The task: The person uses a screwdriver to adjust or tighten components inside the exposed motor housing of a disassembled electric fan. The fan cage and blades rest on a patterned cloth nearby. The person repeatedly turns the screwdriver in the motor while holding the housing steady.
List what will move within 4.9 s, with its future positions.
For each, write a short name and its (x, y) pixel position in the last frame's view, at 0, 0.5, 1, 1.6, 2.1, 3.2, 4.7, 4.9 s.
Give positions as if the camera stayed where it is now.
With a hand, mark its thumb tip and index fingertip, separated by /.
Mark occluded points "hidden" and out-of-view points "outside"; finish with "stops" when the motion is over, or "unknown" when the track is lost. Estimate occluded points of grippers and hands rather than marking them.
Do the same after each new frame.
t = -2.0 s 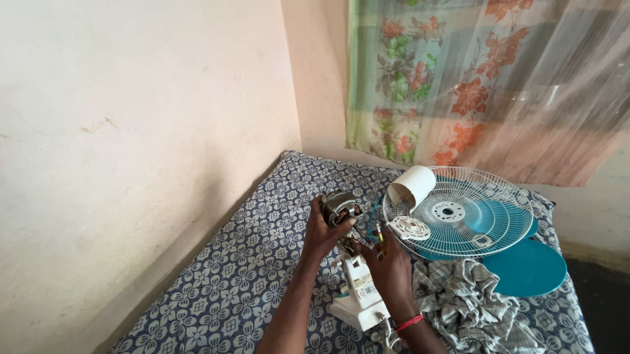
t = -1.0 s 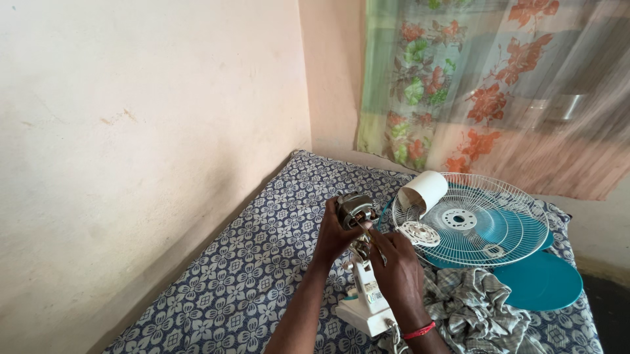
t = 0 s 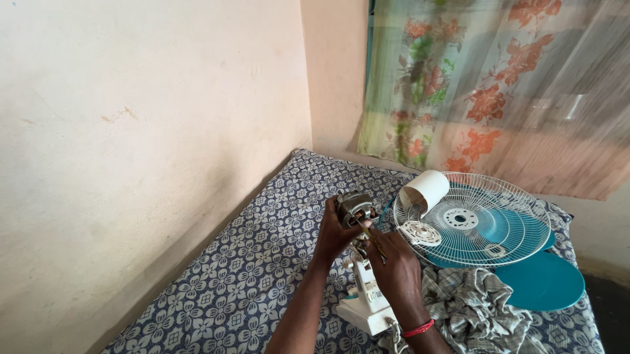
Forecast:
right hand: (370, 245)/(374, 232) (371, 246)/(373, 233) (376, 233)/(380, 231) (369, 236)/(371, 234) (361, 248)/(364, 238) (373, 245)/(375, 232) (374, 233)/(366, 242) (362, 247)/(371, 240)

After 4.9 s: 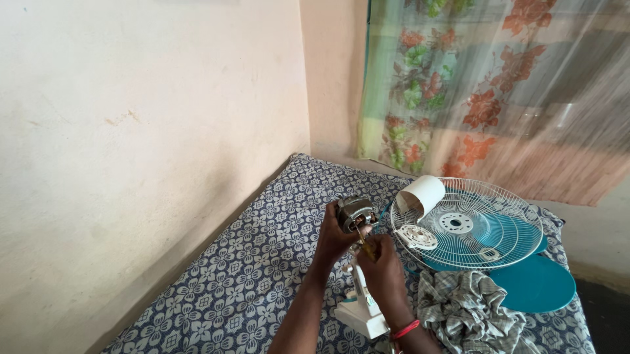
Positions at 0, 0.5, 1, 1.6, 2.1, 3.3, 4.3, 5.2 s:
yellow-handled screwdriver: (366, 246) (366, 239) (367, 240) (368, 245) (361, 239) (364, 243) (358, 240) (358, 236)
right hand: (360, 251)/(369, 244) (374, 236)/(378, 235) (368, 251)/(373, 245) (362, 250)/(374, 240) (369, 242)/(377, 236) (363, 247)/(369, 241) (357, 243)/(365, 240) (366, 236)/(358, 248)

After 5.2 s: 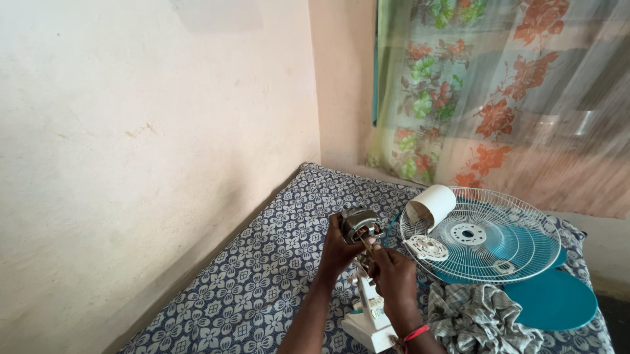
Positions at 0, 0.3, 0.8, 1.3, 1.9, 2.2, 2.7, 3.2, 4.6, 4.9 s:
right hand: (376, 248)/(368, 260) (369, 255)/(375, 248) (376, 249)/(385, 250) (371, 256)/(377, 249) (372, 259)/(380, 261) (375, 252)/(382, 261) (372, 255)/(377, 259) (374, 260)/(380, 250) (370, 257)/(381, 248) (374, 256)/(380, 255)

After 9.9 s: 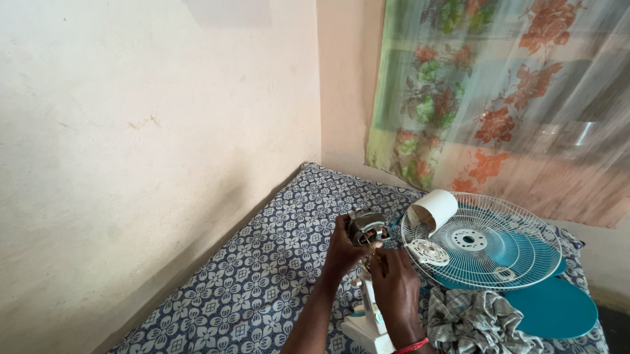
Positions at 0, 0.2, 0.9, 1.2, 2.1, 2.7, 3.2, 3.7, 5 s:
yellow-handled screwdriver: (376, 257) (376, 253) (379, 256) (384, 254) (391, 253) (386, 254) stops
exposed fan motor on white stand: (367, 228) (369, 228) (372, 229) (376, 230) (381, 232) (381, 231) (381, 229) (381, 231) (374, 230)
left hand: (377, 246)/(354, 221) (376, 252)/(356, 219) (377, 250)/(360, 219) (379, 247)/(365, 216) (388, 248)/(370, 220) (383, 250)/(367, 220) stops
right hand: (375, 257)/(381, 256) (377, 256)/(380, 252) (376, 255)/(379, 258) (374, 253)/(387, 257) (385, 253)/(396, 255) (397, 255)/(394, 255) (389, 266)/(393, 256) (390, 266)/(395, 253) (385, 264)/(395, 261)

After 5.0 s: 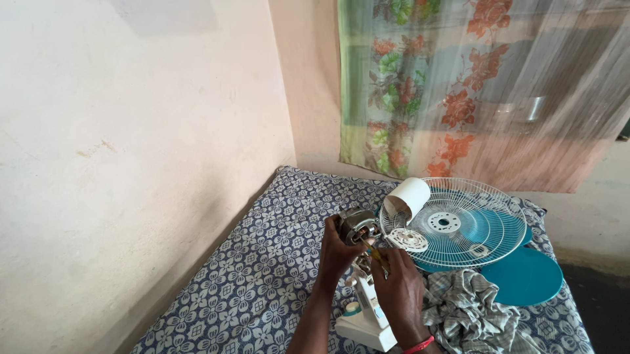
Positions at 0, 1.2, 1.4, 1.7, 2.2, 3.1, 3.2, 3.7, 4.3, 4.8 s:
yellow-handled screwdriver: (374, 254) (361, 251) (357, 251) (357, 255) (360, 256) (362, 255) (366, 256) (363, 256) (367, 259) (362, 257)
left hand: (370, 242)/(346, 219) (364, 243)/(332, 209) (364, 246)/(336, 211) (363, 258)/(338, 210) (358, 263)/(341, 208) (364, 264)/(339, 209) stops
right hand: (373, 261)/(382, 257) (365, 260)/(368, 253) (363, 263)/(367, 256) (364, 265)/(367, 260) (365, 266)/(370, 261) (369, 259)/(369, 262) (364, 263)/(375, 258) (366, 259)/(363, 271) (367, 260)/(369, 258) (366, 266)/(368, 263)

